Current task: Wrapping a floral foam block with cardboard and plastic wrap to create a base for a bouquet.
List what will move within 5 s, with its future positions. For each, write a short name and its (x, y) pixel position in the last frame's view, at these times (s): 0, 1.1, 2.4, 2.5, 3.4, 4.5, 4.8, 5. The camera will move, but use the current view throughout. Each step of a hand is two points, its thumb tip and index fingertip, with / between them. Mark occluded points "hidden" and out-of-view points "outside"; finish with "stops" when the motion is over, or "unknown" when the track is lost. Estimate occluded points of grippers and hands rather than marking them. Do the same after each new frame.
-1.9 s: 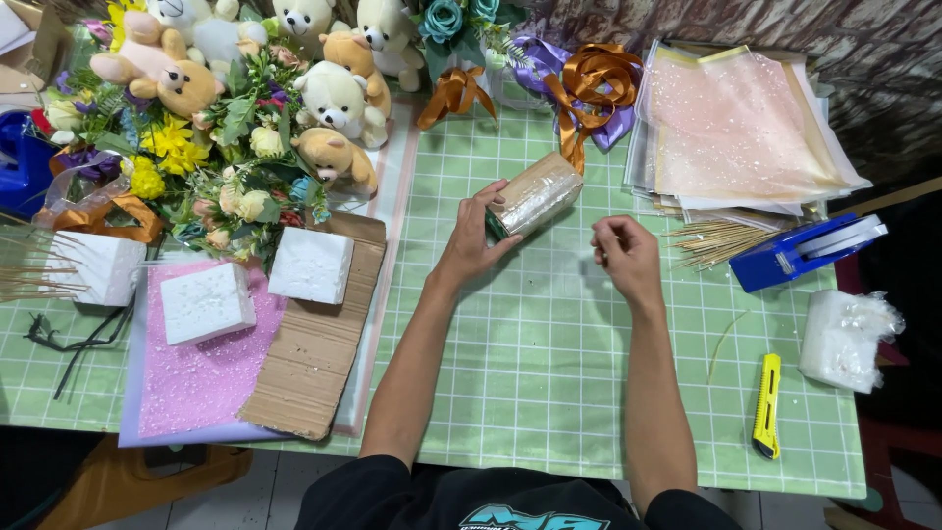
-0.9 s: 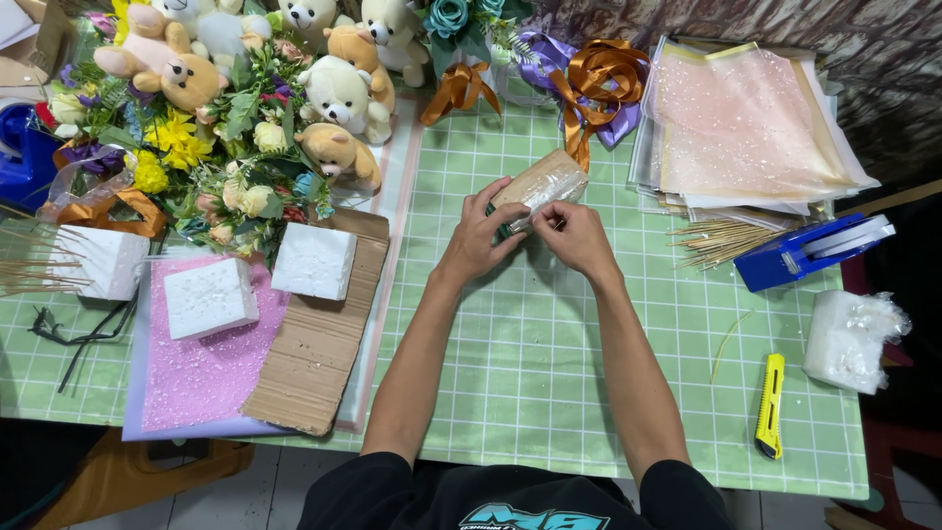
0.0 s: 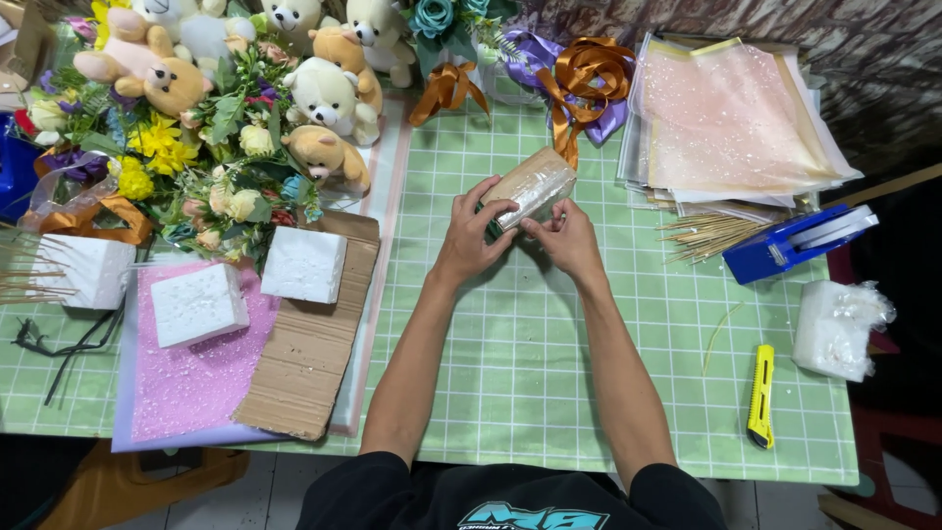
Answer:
cardboard-wrapped floral foam block: (530, 190) (528, 193) (508, 193) stops
left hand: (515, 230)/(515, 207) (526, 224)/(518, 197) (496, 224)/(500, 201) (494, 225)/(498, 201) (493, 227)/(498, 201) (497, 230)/(499, 197) (498, 232)/(498, 197) (498, 231)/(492, 187)
right hand: (525, 222)/(553, 217) (525, 219)/(551, 224) (776, 246)/(775, 242) (805, 253)/(800, 259) (797, 250)/(783, 255) (688, 245)/(690, 245) (566, 223)/(563, 220) (521, 215)/(516, 215)

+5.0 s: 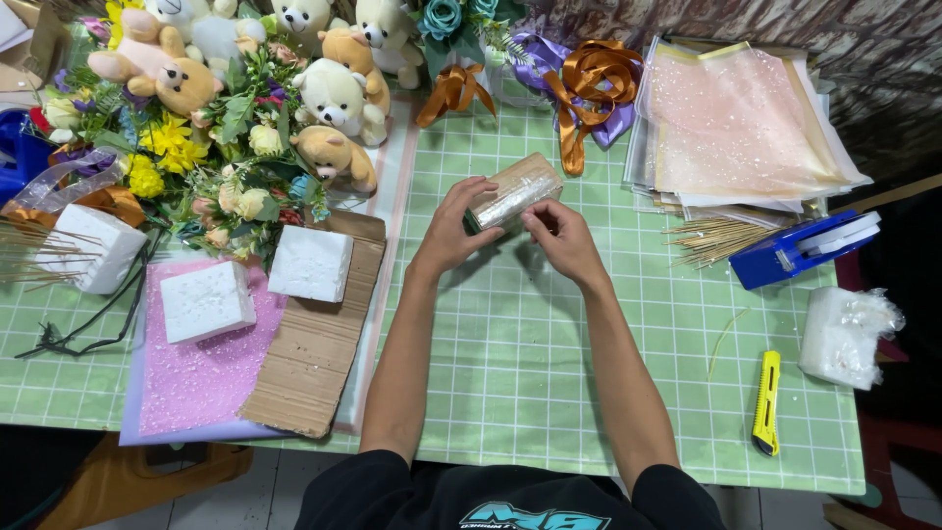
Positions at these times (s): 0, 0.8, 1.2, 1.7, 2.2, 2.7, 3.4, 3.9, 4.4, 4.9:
left hand: (504, 232)/(499, 188) (502, 230)/(508, 203) (502, 225)/(506, 202) (504, 227)/(505, 204) (518, 224)/(506, 206) (514, 231)/(506, 204) (515, 227)/(505, 207) (514, 228)/(504, 208) (514, 226)/(505, 206) (517, 218)/(507, 204)
right hand: (527, 216)/(522, 217) (515, 215)/(515, 219) (519, 220)/(530, 211) (515, 217)/(544, 217) (516, 218)/(547, 226) (570, 221)/(563, 230) (807, 250)/(779, 263) (809, 251)/(799, 249) (755, 265)/(749, 266) (743, 271)/(744, 269)

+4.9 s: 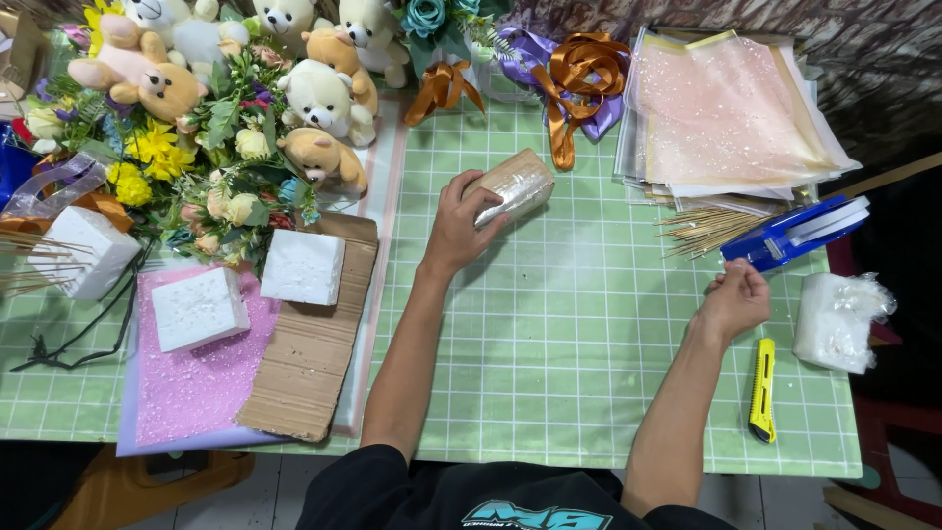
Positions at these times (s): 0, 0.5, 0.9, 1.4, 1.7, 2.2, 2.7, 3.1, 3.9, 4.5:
right hand: (736, 262)/(737, 260) (619, 227)/(618, 229) (523, 203)/(518, 213) (514, 204)/(519, 214) (519, 211)/(517, 213) (516, 214)/(544, 210) (513, 213)/(541, 214) (516, 224)/(536, 222) (792, 241)/(791, 248) (791, 240)/(783, 237)

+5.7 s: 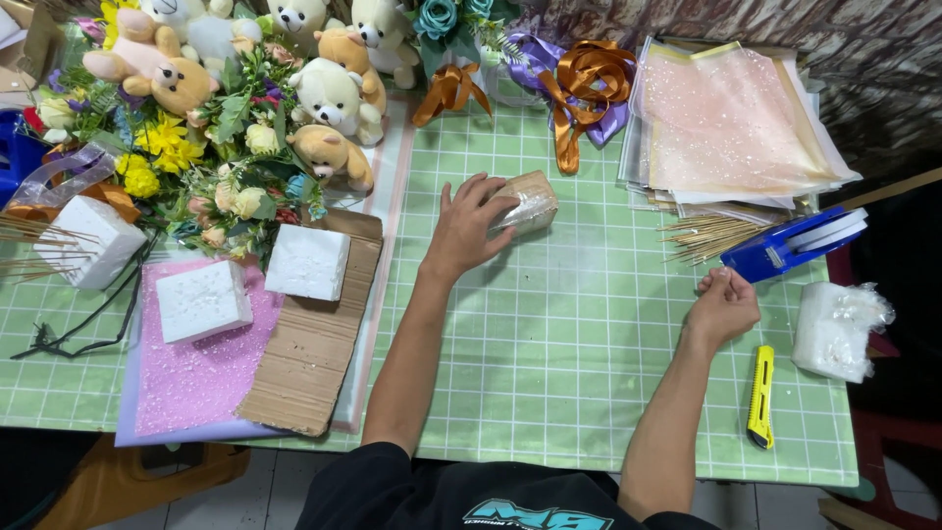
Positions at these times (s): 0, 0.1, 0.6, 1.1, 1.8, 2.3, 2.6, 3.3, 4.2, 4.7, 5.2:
right hand: (725, 269)/(726, 269) (717, 263)/(719, 263) (552, 225)/(547, 226) (530, 215)/(530, 223) (532, 226)/(551, 219) (525, 225)/(557, 220) (529, 225)/(557, 225) (585, 223)/(601, 213) (786, 244)/(772, 255) (808, 243)/(791, 246) (748, 266)/(739, 262)

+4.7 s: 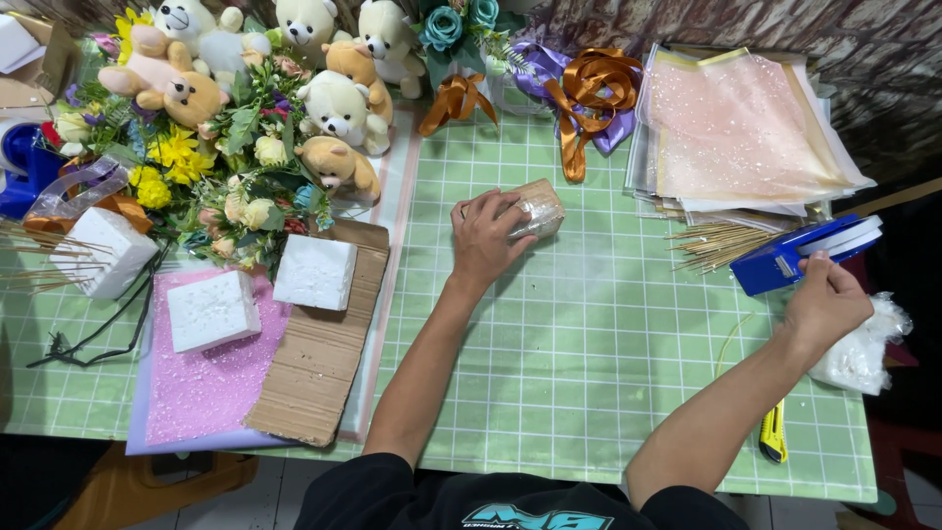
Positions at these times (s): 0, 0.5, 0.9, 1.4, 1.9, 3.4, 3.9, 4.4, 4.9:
cardboard-wrapped floral foam block: (520, 215) (519, 215) (520, 216) (520, 214) (500, 209) stops
left hand: (534, 241)/(521, 219) (534, 240)/(521, 218) (532, 238)/(527, 219) (525, 237)/(528, 222) (507, 228)/(509, 210) stops
right hand: (821, 253)/(804, 256) (759, 275)/(750, 272) (738, 279)/(737, 278) (674, 240)/(670, 241) (557, 211)/(553, 221) (529, 222)/(550, 213) (522, 221)/(547, 211) (522, 217)/(532, 212) (525, 215)/(532, 215)

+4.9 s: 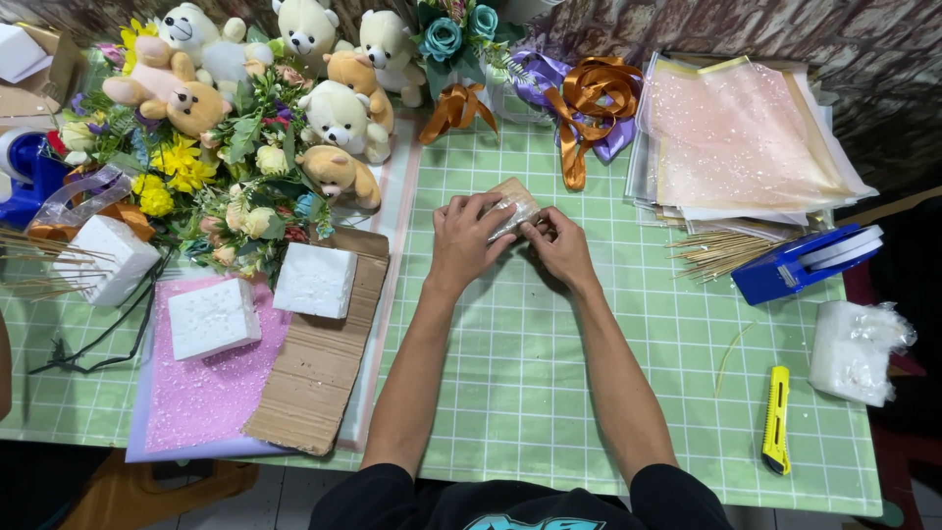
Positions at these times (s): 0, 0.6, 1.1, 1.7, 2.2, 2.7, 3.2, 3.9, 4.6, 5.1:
right hand: (525, 223)/(532, 223) (557, 232)/(563, 202) (787, 262)/(802, 275) (816, 269)/(809, 268) (761, 280)/(761, 281) (740, 292)/(739, 291) (630, 250)/(628, 248) (525, 223)/(526, 231) (527, 234)/(533, 222) (520, 232)/(543, 229)

